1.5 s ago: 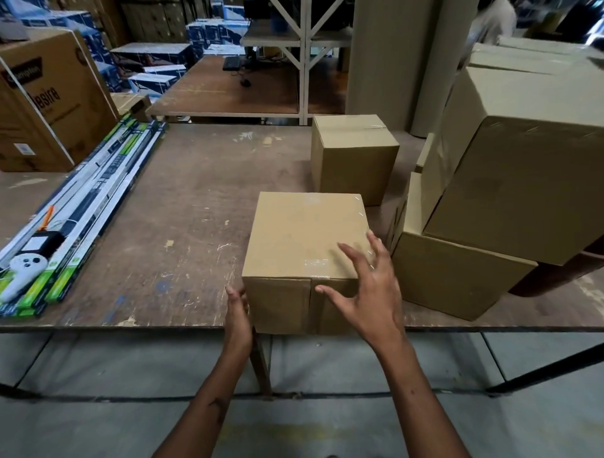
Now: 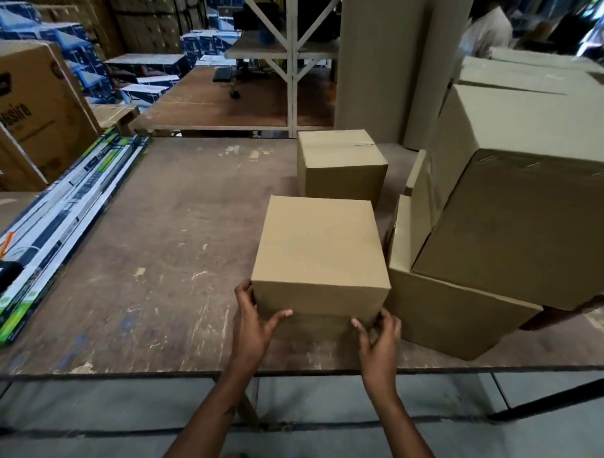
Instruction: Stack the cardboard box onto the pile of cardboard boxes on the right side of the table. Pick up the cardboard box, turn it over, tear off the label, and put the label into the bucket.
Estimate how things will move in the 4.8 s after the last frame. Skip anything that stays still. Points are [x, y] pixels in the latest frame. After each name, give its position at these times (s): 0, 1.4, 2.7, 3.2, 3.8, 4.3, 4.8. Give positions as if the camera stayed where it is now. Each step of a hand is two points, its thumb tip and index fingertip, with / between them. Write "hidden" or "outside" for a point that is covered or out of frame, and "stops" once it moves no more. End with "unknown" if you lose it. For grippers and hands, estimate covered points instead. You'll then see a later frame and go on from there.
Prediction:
plain brown cardboard box: [321, 264] [329, 249] stops
taped brown cardboard box: [340, 165] [340, 165] [274, 164] [211, 193] [204, 236] [186, 258] [191, 244]
left hand: [292, 306]/[254, 277] [312, 176]/[313, 162] [250, 158]/[235, 138] [170, 192]/[150, 167] [150, 252]/[132, 220] [118, 288]/[102, 260] [122, 316]/[79, 280]
right hand: [356, 315]/[374, 305] [317, 180]/[323, 170] [298, 150]/[314, 139] [233, 190]/[248, 168] [225, 245]/[238, 219] [210, 279]/[228, 251] [209, 297]/[244, 265]

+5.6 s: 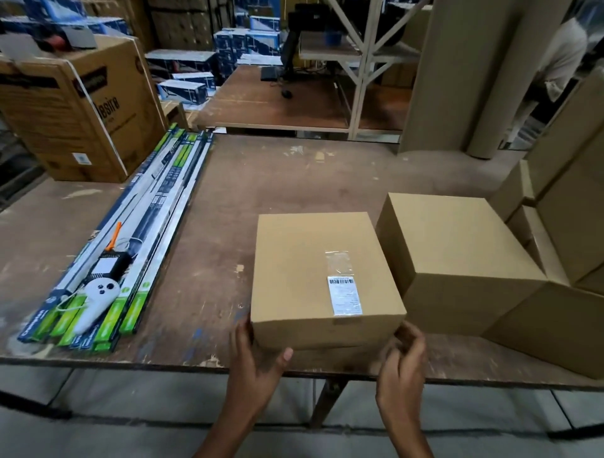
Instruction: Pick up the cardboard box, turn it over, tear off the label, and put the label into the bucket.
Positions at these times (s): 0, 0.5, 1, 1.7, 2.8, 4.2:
taped brown cardboard box: [324, 281] [314, 271] [311, 271] [310, 270] [314, 273] [357, 314]
white barcode label: [344, 296] [340, 293] [339, 295] [339, 296] [378, 306] outside
left hand: [290, 342]/[253, 306] [322, 279]/[327, 262] [316, 280]/[319, 270] [320, 283]/[324, 272] [363, 338]/[351, 296] outside
right hand: [395, 343]/[399, 322] [333, 281]/[360, 282] [328, 277]/[361, 291] [327, 273]/[355, 289] [374, 304]/[378, 289] outside

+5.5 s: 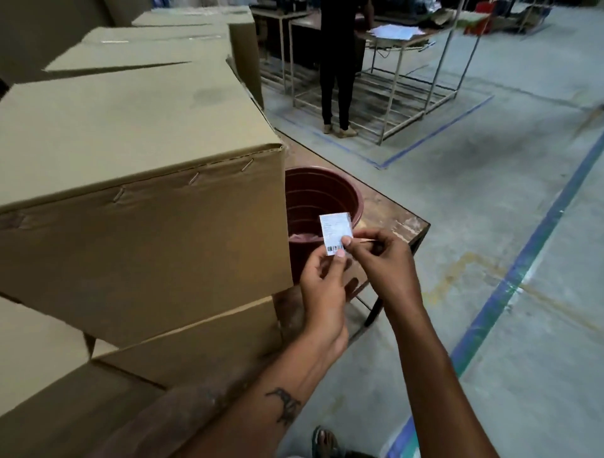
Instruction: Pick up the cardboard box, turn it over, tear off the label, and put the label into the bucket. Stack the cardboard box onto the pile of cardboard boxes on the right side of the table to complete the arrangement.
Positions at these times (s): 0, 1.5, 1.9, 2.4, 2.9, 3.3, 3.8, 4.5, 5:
white barcode label: [336, 233] [302, 236] hidden hidden hidden hidden hidden hidden hidden
left hand: [343, 250]/[342, 240] [315, 282]/[308, 258] outside/[134, 414] outside outside outside outside outside outside
right hand: [346, 236]/[352, 234] [315, 270]/[312, 255] [145, 440]/[135, 423] outside outside outside outside outside outside

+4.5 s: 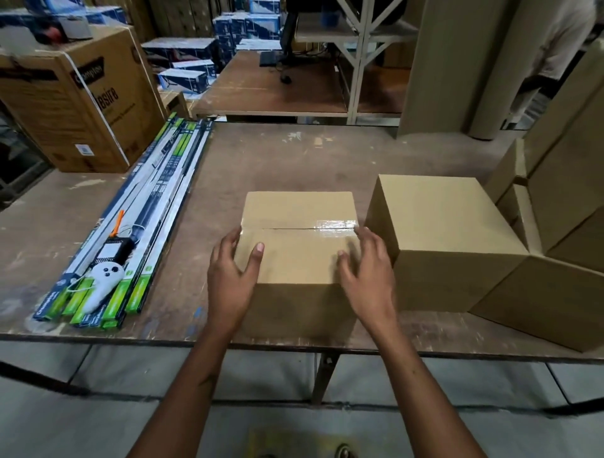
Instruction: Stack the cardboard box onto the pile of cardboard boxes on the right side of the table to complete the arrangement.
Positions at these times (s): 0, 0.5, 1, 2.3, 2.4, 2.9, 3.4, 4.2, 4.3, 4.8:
taped brown cardboard box: [297, 263] [297, 262] [304, 221] [300, 244] [307, 239] [274, 249] [278, 245] [297, 236] [305, 232] [302, 227]
left hand: [259, 241]/[241, 225] [278, 231]/[235, 216] [286, 236]/[236, 205] [256, 265]/[248, 255] [252, 253]/[244, 237] [316, 248]/[327, 223] [304, 261]/[307, 237] [275, 257]/[268, 232] [282, 250]/[277, 226] [327, 239]/[316, 191]
right hand: [344, 245]/[360, 223] [323, 239]/[335, 220] [323, 241]/[361, 201] [295, 264]/[329, 218] [299, 256]/[335, 214] [324, 276]/[338, 270] [324, 253]/[337, 227] [307, 256]/[314, 231] [315, 254]/[322, 229] [334, 252]/[356, 222]

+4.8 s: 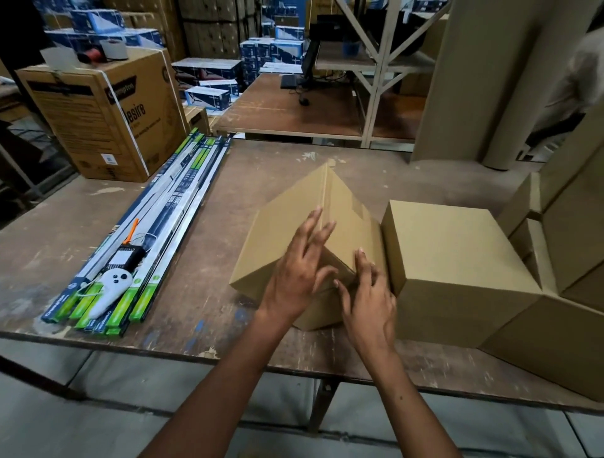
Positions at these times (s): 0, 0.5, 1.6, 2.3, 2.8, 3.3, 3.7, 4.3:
taped brown cardboard box: [310, 247] [289, 250] [297, 255] [302, 270] [300, 268] [347, 186] [392, 165] [499, 185]
left hand: [333, 263]/[325, 215] [340, 263]/[350, 253] [266, 262]/[273, 242] [281, 258]/[273, 231] [263, 242]/[252, 237] [316, 143]/[290, 128] [422, 91]/[356, 70] [500, 133]/[422, 108]
right hand: [340, 277]/[364, 248] [339, 282]/[346, 258] [297, 261]/[302, 243] [319, 261]/[339, 240] [329, 261]/[346, 239] [401, 149]/[415, 136] [489, 109]/[476, 114] [597, 117]/[573, 118]

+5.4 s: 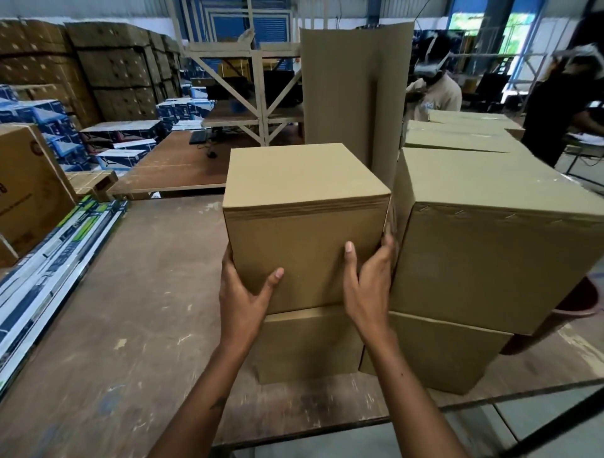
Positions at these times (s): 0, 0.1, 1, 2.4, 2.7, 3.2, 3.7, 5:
plain brown cardboard box: [310, 342] [310, 342] [250, 342] [193, 310] stops
taped brown cardboard box: [307, 227] [307, 227] [246, 230] [169, 212] [165, 211] [179, 215] stops
stapled brown cardboard box: [491, 241] [491, 241] [491, 241] [491, 241] [491, 241] [491, 241] [491, 241] [423, 247]
brown cardboard box: [439, 349] [439, 349] [439, 349] [439, 349] [439, 349] [439, 349] [439, 349] [404, 366]
left hand: [280, 266]/[235, 240] [281, 280]/[242, 256] [226, 318]/[193, 279] [147, 288]/[128, 268] [149, 289]/[126, 275] [291, 308]/[280, 282] [392, 317]/[375, 289] [368, 328]/[346, 305]
right hand: [352, 241]/[386, 226] [350, 259]/[378, 250] [279, 298]/[311, 274] [221, 272]/[235, 257] [224, 273]/[235, 258] [298, 301]/[304, 279] [423, 329]/[424, 310] [451, 337]/[480, 316]

